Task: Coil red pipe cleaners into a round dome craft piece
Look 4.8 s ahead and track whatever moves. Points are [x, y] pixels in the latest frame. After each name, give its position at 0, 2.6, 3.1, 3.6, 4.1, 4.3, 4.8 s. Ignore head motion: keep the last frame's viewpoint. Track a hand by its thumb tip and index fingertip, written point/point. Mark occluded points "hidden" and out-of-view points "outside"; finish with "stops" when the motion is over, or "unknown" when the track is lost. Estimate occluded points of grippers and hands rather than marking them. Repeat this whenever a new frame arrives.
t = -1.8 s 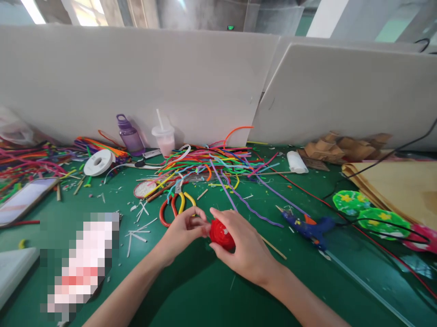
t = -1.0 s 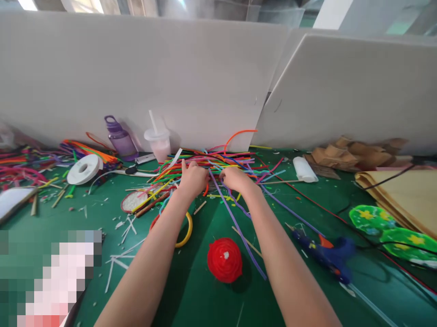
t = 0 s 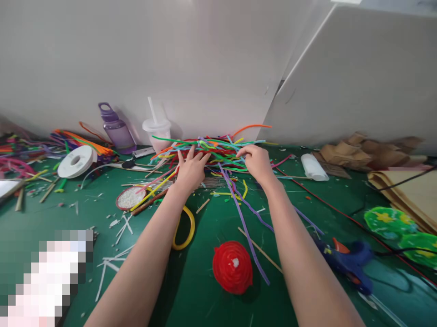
bundle of multicolored pipe cleaners: hidden [244, 123] [216, 109] [217, 149] [218, 151] [217, 150] [213, 148]
left hand: [199, 167]/[210, 157] [213, 180]/[210, 159] [218, 182]/[211, 164] [224, 181]/[210, 166] [224, 184]/[211, 166] [223, 183]/[212, 166] [218, 182]/[211, 165]
right hand: [250, 156]/[236, 156] [228, 127]/[223, 128] [219, 123]/[202, 106] [212, 147]/[204, 139] [204, 157]/[199, 158] [215, 152]/[211, 148] [217, 155]/[212, 146]

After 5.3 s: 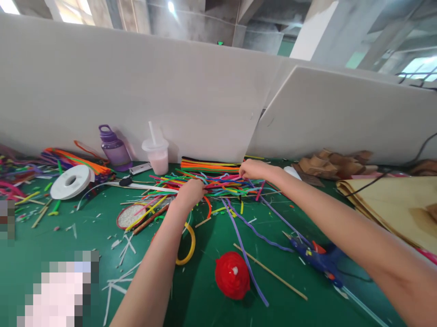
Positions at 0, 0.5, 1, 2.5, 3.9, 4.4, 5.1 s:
bundle of multicolored pipe cleaners: [213, 166] [213, 166] [213, 166] [213, 166] [227, 158] stops
pink pipe cleaner: [222, 177] [240, 124] [207, 170] [225, 174] hidden hidden hidden
left hand: [205, 190]/[206, 192] [212, 184]/[209, 178] [208, 181]/[213, 174] [213, 188]/[219, 181] [202, 161]/[205, 161] [192, 154]/[194, 157] [202, 162]/[205, 166]
right hand: [247, 178]/[242, 179] [270, 142]/[262, 143] [234, 175]/[226, 177] [229, 165]/[223, 167] [242, 166]/[237, 156] [243, 168]/[240, 158] [247, 166]/[240, 156]

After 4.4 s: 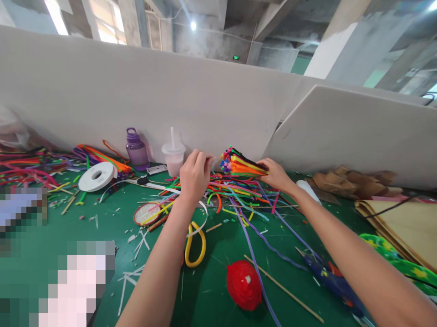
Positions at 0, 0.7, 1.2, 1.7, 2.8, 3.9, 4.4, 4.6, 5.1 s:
red coiled pipe cleaner dome: [244, 284] [244, 284] [244, 284] [244, 284] [244, 284] [244, 284] [240, 259] [238, 259] [247, 259]
bundle of multicolored pipe cleaners: [244, 164] [243, 165] [242, 170] [248, 173] stops
pink pipe cleaner: hidden hidden hidden hidden hidden [254, 262] [268, 280] stops
pink pipe cleaner: hidden [223, 165] [188, 149] hidden [222, 172] hidden [280, 256] [282, 237] [266, 249]
left hand: [213, 159]/[214, 162] [220, 167]/[223, 171] [164, 145]/[163, 145] unknown
right hand: [257, 176]/[254, 166] [261, 175]/[254, 165] [263, 179]/[255, 171] [270, 167]/[260, 161] [243, 173]/[242, 175] [258, 257]/[263, 271] [263, 244]/[267, 260] [275, 239]/[268, 244] [266, 264]/[260, 261]

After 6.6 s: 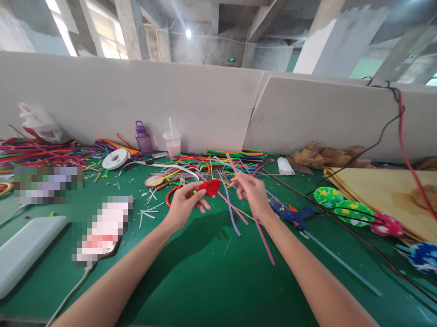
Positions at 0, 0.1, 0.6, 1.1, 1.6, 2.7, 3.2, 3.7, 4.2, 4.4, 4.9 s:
red coiled pipe cleaner dome: [210, 188] [210, 189] [210, 196] [211, 200] [211, 202] [213, 196] [213, 194] [214, 198] [217, 209] [212, 195] [207, 188]
pink pipe cleaner: [253, 213] [252, 199] [229, 185] [225, 190] [226, 192] [241, 188] [234, 186] [239, 178] [238, 180] [237, 180] [232, 183]
left hand: [209, 191]/[207, 185] [208, 190]/[207, 185] [211, 196]/[207, 187] [212, 200]/[201, 194] [212, 200]/[215, 200] [210, 191]/[209, 195] [205, 190]/[206, 192] [210, 193]/[208, 199] [214, 201]/[211, 209] [208, 191]/[207, 196] [200, 184]/[199, 189]
right hand: [234, 175]/[231, 183] [239, 173]/[234, 177] [233, 185]/[226, 187] [230, 190]/[221, 192] [229, 192]/[220, 193] [230, 187]/[230, 191] [228, 187]/[230, 191] [239, 178]/[239, 180] [240, 178]/[238, 180] [240, 179]/[239, 183] [233, 184]/[234, 189]

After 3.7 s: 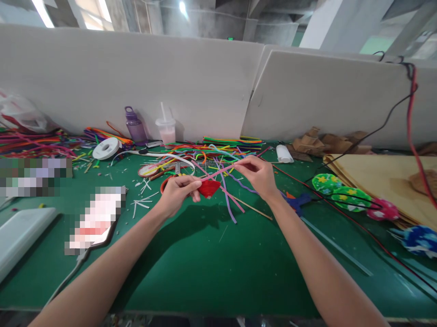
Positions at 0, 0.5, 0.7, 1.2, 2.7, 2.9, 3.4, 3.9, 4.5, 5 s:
red coiled pipe cleaner dome: [208, 187] [212, 198] [206, 184] [201, 177] [199, 178] [197, 178] [195, 179] [195, 180] [197, 179] [203, 182]
pink pipe cleaner: [234, 165] [233, 167] [232, 167] [226, 171] [222, 175] [221, 176] [215, 177] [214, 176] [216, 177] [226, 169]
left hand: [203, 182]/[201, 188] [207, 190]/[204, 198] [200, 179]/[200, 185] [192, 173]/[191, 178] [188, 175]/[184, 180] [187, 174]/[182, 179] [184, 175]/[183, 172] [185, 173]/[182, 173] [188, 173]/[183, 176] [199, 178]/[199, 179]
right hand: [234, 166]/[234, 168] [235, 165]/[233, 168] [235, 166]/[234, 171] [228, 172]/[229, 177] [223, 179]/[223, 180] [222, 180]/[222, 180] [219, 180]/[218, 180] [218, 181]/[218, 181] [220, 180]/[220, 179] [224, 172]/[225, 163]

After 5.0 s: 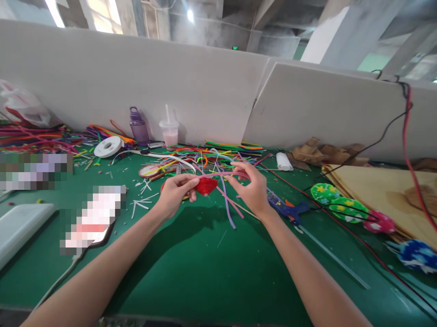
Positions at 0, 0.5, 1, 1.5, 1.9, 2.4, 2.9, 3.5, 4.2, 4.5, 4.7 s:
red coiled pipe cleaner dome: [206, 185] [204, 187] [196, 178] [208, 182] [209, 186] [205, 184] [210, 190] [212, 192] [207, 189] [209, 192] [207, 188]
pink pipe cleaner: [229, 174] [225, 168] [227, 168] [218, 175] [240, 164] [215, 178] [216, 186] [216, 187] [225, 175] [229, 172] [229, 177]
left hand: [202, 181]/[202, 182] [202, 182]/[201, 169] [185, 169]/[198, 172] [197, 176]/[190, 168] [206, 188]/[205, 173] [204, 187]/[200, 171] [205, 189]/[208, 172] [208, 189]/[211, 187] [203, 183]/[203, 182] [205, 186]/[205, 184] [202, 183]/[202, 182]
right hand: [227, 176]/[228, 167] [233, 174]/[221, 170] [221, 177]/[223, 170] [212, 186]/[214, 190] [240, 165]/[232, 166] [223, 183]/[214, 178] [221, 184]/[211, 188] [219, 185]/[210, 189] [231, 175]/[228, 178] [234, 173]/[231, 175] [233, 176]/[231, 180]

